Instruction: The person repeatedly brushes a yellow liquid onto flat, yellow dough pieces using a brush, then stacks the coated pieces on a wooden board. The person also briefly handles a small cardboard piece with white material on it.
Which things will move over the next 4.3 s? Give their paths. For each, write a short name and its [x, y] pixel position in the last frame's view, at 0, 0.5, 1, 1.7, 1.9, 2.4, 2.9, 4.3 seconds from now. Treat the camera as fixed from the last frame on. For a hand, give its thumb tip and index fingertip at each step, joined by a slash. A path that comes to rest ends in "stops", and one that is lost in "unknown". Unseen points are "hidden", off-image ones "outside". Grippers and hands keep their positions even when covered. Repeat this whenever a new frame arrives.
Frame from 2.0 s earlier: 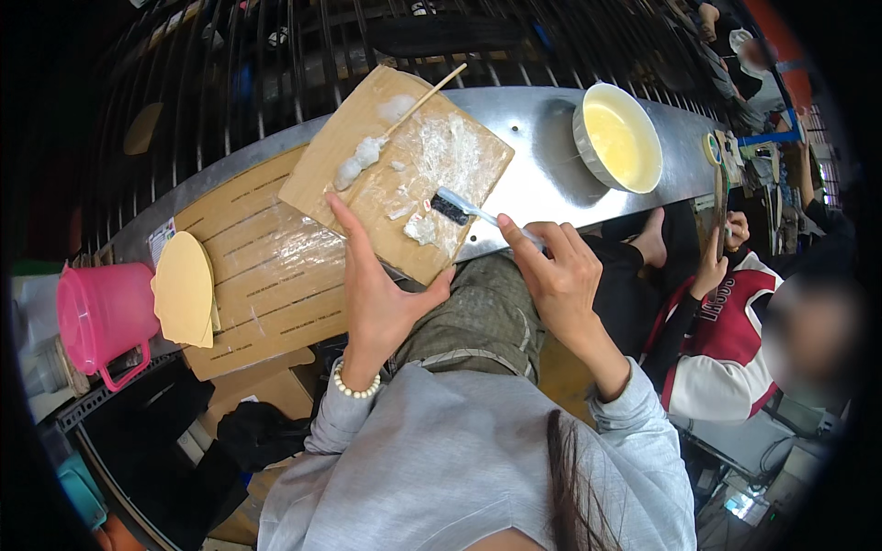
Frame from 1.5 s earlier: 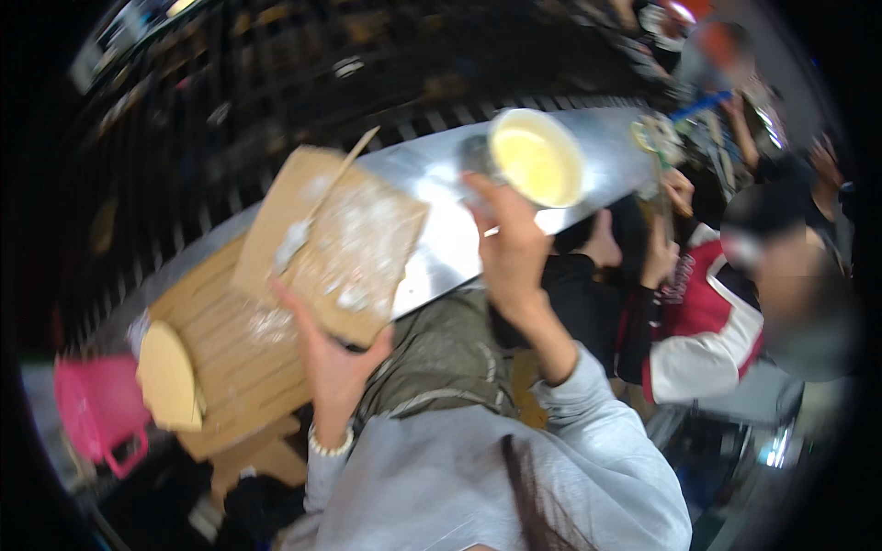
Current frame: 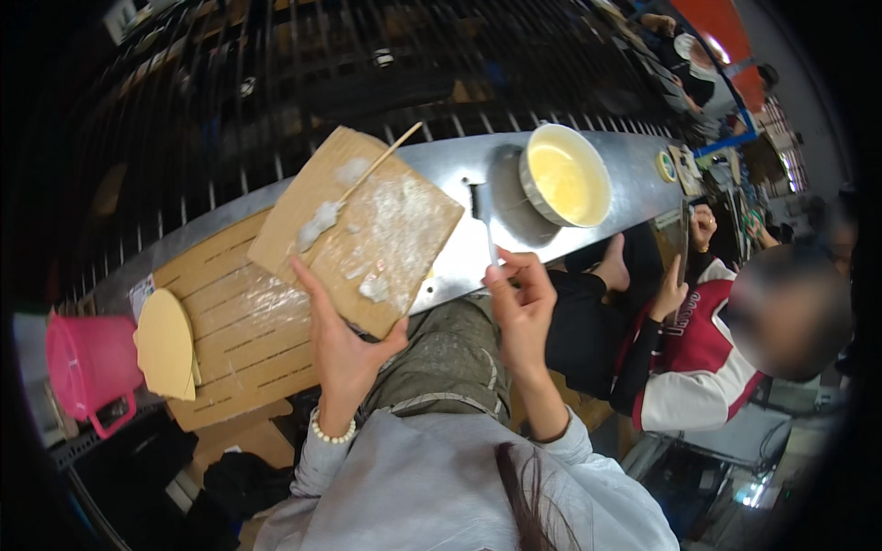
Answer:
cardboard square with white residue and swab stick: [358, 230] [355, 226] [358, 224] [354, 223] [350, 232] [344, 244] stops
pale blue toothbrush with black bristles: [488, 234] [472, 231] [440, 232] [433, 272] [463, 256] [459, 232] [443, 268] [441, 265]
left hand: [400, 321]/[291, 259] [389, 320]/[293, 254] [381, 313]/[290, 250] [381, 316]/[291, 256] [394, 325]/[291, 261] [391, 332]/[280, 272] stops
right hand: [487, 270]/[491, 253] [479, 256]/[485, 234] [443, 261]/[443, 238] [442, 301]/[444, 290] [461, 292]/[464, 283] [459, 268]/[468, 239] [443, 298]/[445, 276] [442, 294]/[440, 262]

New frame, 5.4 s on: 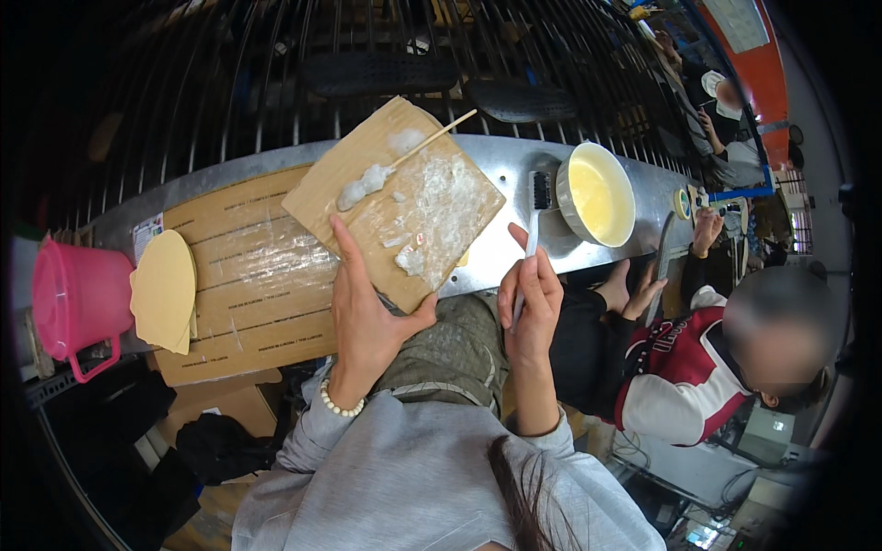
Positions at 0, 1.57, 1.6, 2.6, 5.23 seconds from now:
cardboard square with white residue and swab stick: [397, 202] [403, 202] [403, 202] [40, 335] [45, 292]
pale blue toothbrush with black bristles: [532, 241] [481, 263] [480, 282] [553, 248] [626, 213]
right hand: [524, 257]/[513, 226] [501, 277]/[503, 256] [485, 297]/[485, 277] [550, 268]/[547, 250] [632, 220]/[635, 218]

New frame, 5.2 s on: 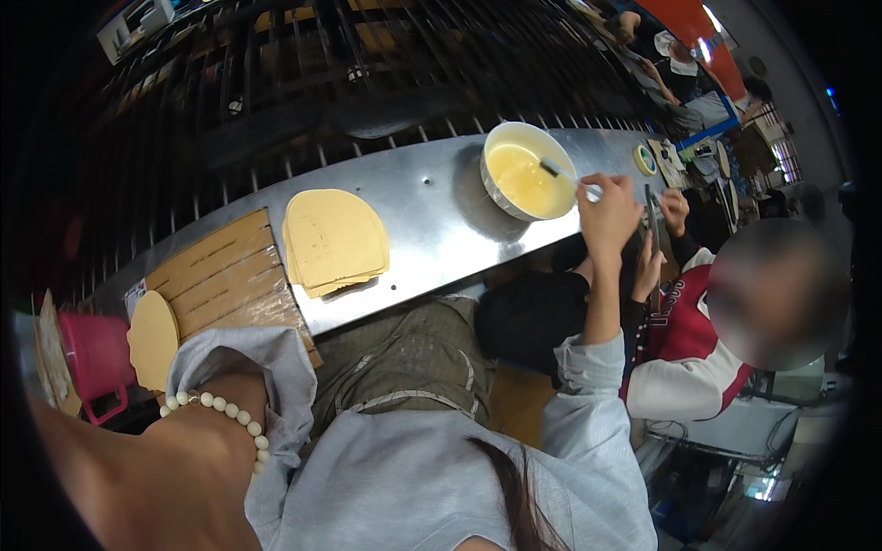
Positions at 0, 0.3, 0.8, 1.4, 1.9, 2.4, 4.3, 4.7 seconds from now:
pale blue toothbrush with black bristles: [573, 180] [569, 182] [572, 188] [598, 177] hidden hidden [592, 219] [567, 208]
right hand: [581, 187]/[585, 183] [575, 189]/[578, 184] [580, 194]/[582, 190] [612, 197]/[602, 200] [635, 220]/[646, 215] [618, 202]/[622, 207] [572, 210]/[572, 219] [556, 192]/[544, 207]

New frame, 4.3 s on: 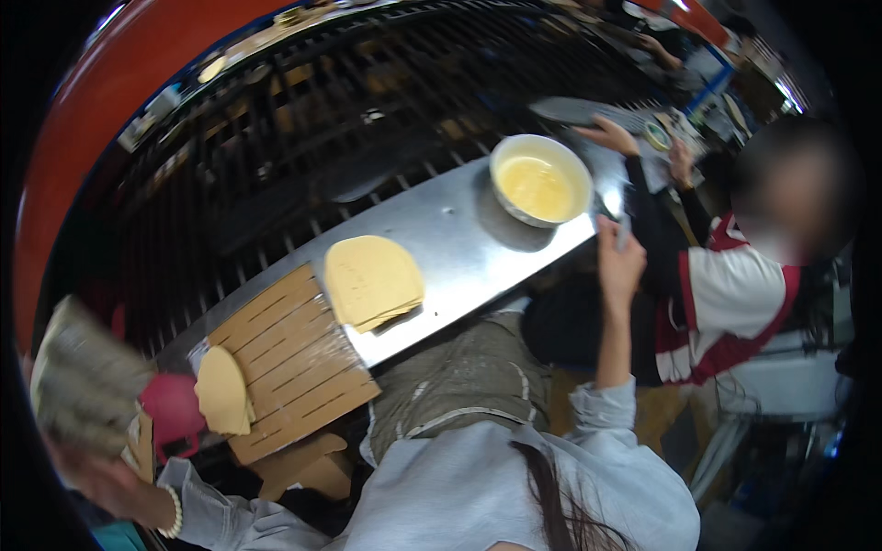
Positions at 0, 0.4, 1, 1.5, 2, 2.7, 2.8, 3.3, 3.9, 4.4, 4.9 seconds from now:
pale blue toothbrush with black bristles: [620, 225] [596, 218] [601, 240] [610, 243] [595, 216] [611, 198] [607, 195] [632, 201] [432, 261] [415, 279] [401, 275]
white bowl of yellow liquid: [540, 180] [543, 188] [551, 200] stops
taped ridged cardboard block: [85, 382] [432, 162] [476, 164] [511, 166] stops
left hand: [43, 382]/[43, 320] [438, 115]/[427, 122] [521, 144]/[509, 155] [513, 176]/[508, 171] [523, 167]/[502, 146] [273, 322]/[271, 297] [277, 342]/[277, 322] [281, 333]/[280, 318] [369, 336]/[328, 324] [378, 331]/[332, 314] [392, 343]/[351, 303]
right hand: [599, 220]/[602, 227] [581, 205]/[575, 221] [586, 239]/[570, 239] [591, 245]/[599, 240] [612, 231]/[607, 216] [621, 212]/[620, 211] [625, 212]/[624, 218] [645, 219]/[647, 212] [463, 256]/[454, 243] [436, 266]/[417, 256] [421, 254]/[404, 248]

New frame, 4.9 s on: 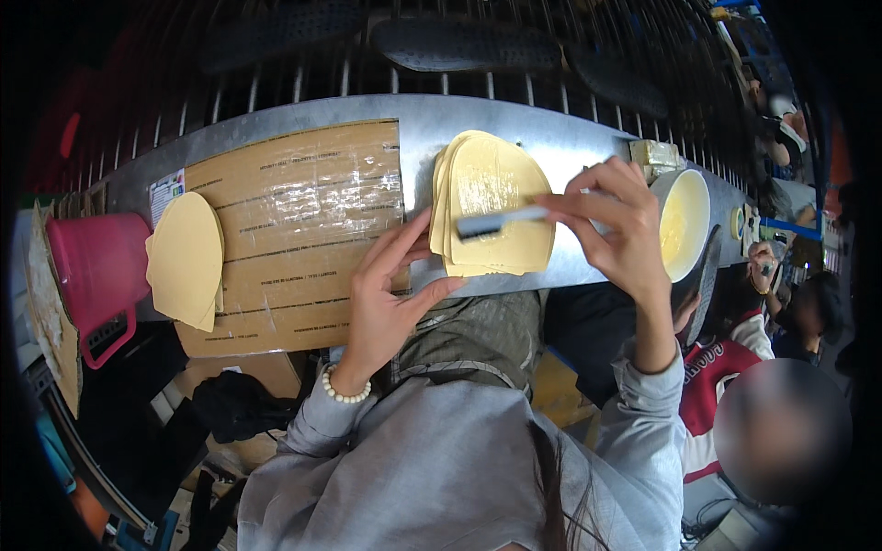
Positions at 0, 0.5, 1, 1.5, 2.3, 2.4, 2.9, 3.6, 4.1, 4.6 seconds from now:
pale blue toothbrush with black bristles: [521, 215] [522, 264] [539, 229] [563, 255] [583, 234] [589, 211] [556, 172] [531, 140] [560, 175] [555, 201]
left hand: [460, 283]/[428, 208] [446, 281]/[435, 225] [462, 286]/[427, 199] [449, 273]/[423, 195] [455, 274]/[423, 196] [454, 273]/[423, 195] [453, 274]/[425, 198] [450, 272]/[418, 196] stops
right hand: [558, 207]/[549, 190] [560, 249]/[554, 237] [567, 242]/[568, 227] [580, 256]/[580, 244] [614, 247]/[611, 234] [618, 234]/[616, 222] [583, 188]/[583, 175] [562, 159]/[562, 150] [582, 200]/[581, 187] [577, 206]/[574, 194]

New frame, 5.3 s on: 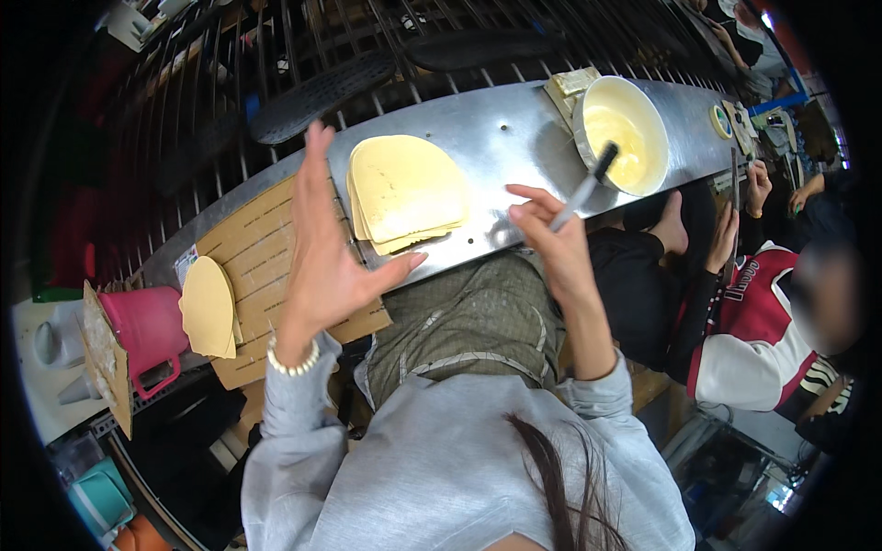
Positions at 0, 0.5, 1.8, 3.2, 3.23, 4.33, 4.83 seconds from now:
pale blue toothbrush with black bristles: [583, 189] [522, 186] [451, 174] [479, 189] [479, 188] [570, 205] [586, 203]
flat yellow rounded piece: [408, 187] [408, 187] [387, 201] [362, 197] [360, 195] [179, 168] [179, 168]
left hand: [415, 253]/[328, 129] [407, 235]/[436, 106] [380, 251]/[393, 170] [375, 234]/[391, 175] [374, 233]/[390, 173] [176, 125]/[169, 127] [176, 100]/[166, 98]
right hand: [509, 214]/[505, 190] [460, 216]/[464, 205] [401, 222]/[416, 193] [424, 231]/[444, 204] [423, 231]/[443, 204] [526, 236]/[535, 218] [548, 230]/[552, 214]

